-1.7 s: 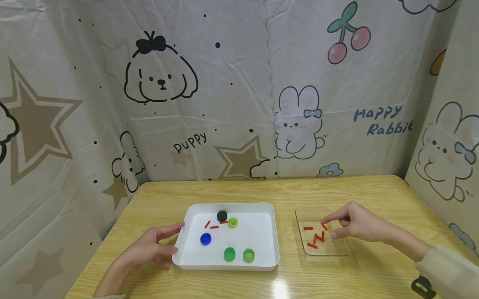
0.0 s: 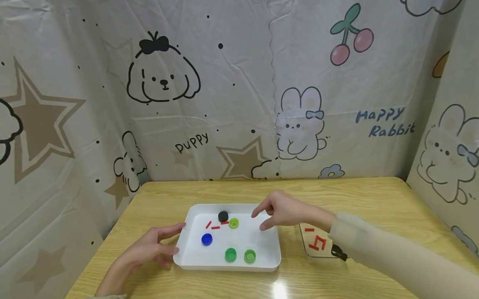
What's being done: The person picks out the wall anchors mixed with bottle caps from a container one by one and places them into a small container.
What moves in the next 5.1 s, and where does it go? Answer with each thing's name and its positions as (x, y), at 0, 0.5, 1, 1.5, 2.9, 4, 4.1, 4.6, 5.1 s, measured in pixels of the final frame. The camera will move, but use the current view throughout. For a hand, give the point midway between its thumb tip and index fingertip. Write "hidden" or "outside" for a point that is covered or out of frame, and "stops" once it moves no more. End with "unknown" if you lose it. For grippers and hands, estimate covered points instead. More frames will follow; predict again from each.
red wall anchor: (216, 228) (216, 228) (216, 228) (216, 228) (215, 231) (220, 234) stops
right hand: (256, 222) (235, 221) (225, 221) (220, 222) (217, 228) (223, 230) stops

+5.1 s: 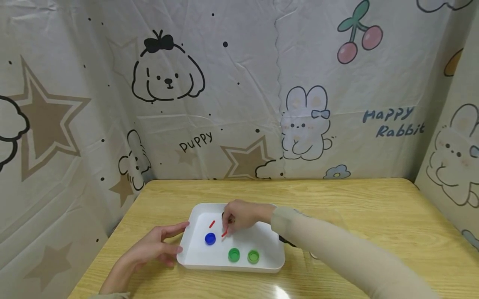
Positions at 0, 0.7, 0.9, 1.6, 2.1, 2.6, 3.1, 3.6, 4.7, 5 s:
red wall anchor: (225, 234) (234, 231) (241, 227) (263, 223) (290, 221) (313, 223) (320, 225) (312, 238) stops
right hand: (228, 229) (237, 228) (244, 225) (266, 222) (292, 221) (315, 222) (322, 224) (317, 225) (275, 223) (259, 221)

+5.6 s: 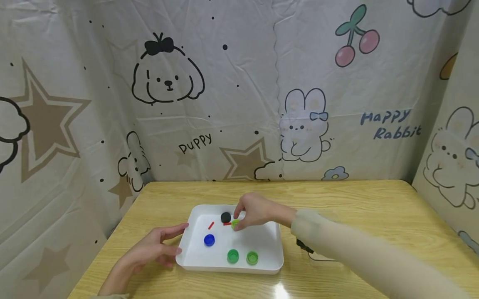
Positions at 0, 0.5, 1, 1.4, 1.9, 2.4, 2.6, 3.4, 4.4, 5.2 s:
red wall anchor: (227, 223) (227, 223) (226, 224) (227, 231) (229, 236) (230, 236) (230, 236) (230, 237) (232, 234) (245, 226)
right hand: (235, 223) (230, 224) (227, 227) (226, 231) (229, 233) (230, 234) (231, 234) (232, 233) (235, 231) (248, 224)

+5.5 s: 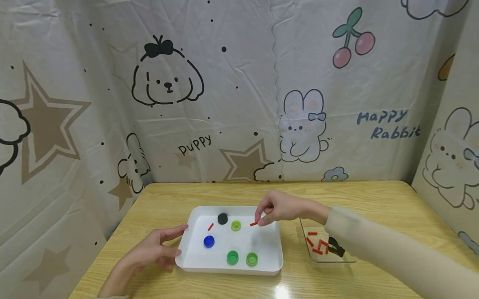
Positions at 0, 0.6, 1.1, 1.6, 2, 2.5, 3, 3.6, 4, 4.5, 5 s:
red wall anchor: (254, 223) (283, 221) (310, 222) (323, 226) (323, 227) (308, 229) (308, 229) (308, 229) hidden hidden hidden
right hand: (257, 223) (286, 220) (312, 221) (325, 225) (325, 225) (318, 221) (287, 219) (247, 220) (232, 220) (219, 219) (211, 221)

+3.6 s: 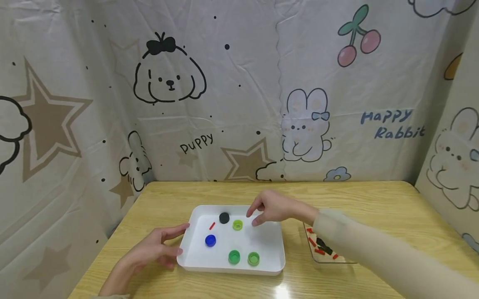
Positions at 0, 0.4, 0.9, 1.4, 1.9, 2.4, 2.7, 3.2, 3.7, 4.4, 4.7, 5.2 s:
red wall anchor: (212, 226) (212, 226) (212, 226) (212, 226) (212, 225) (219, 232) (222, 235) stops
right hand: (249, 219) (234, 219) (220, 218) (213, 221) (212, 225) (221, 230) (221, 233) stops

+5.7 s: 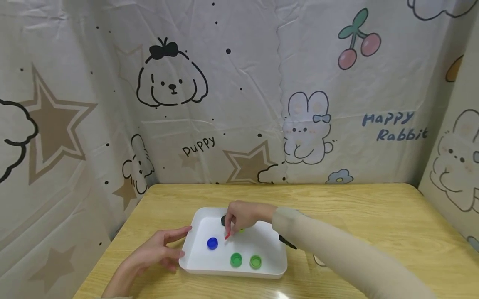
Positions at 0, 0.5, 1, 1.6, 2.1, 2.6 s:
red wall anchor: (227, 236) (235, 235) (247, 235) (275, 230) (301, 229) (324, 233)
right hand: (230, 232) (239, 232) (251, 233) (276, 229) (302, 228) (325, 233)

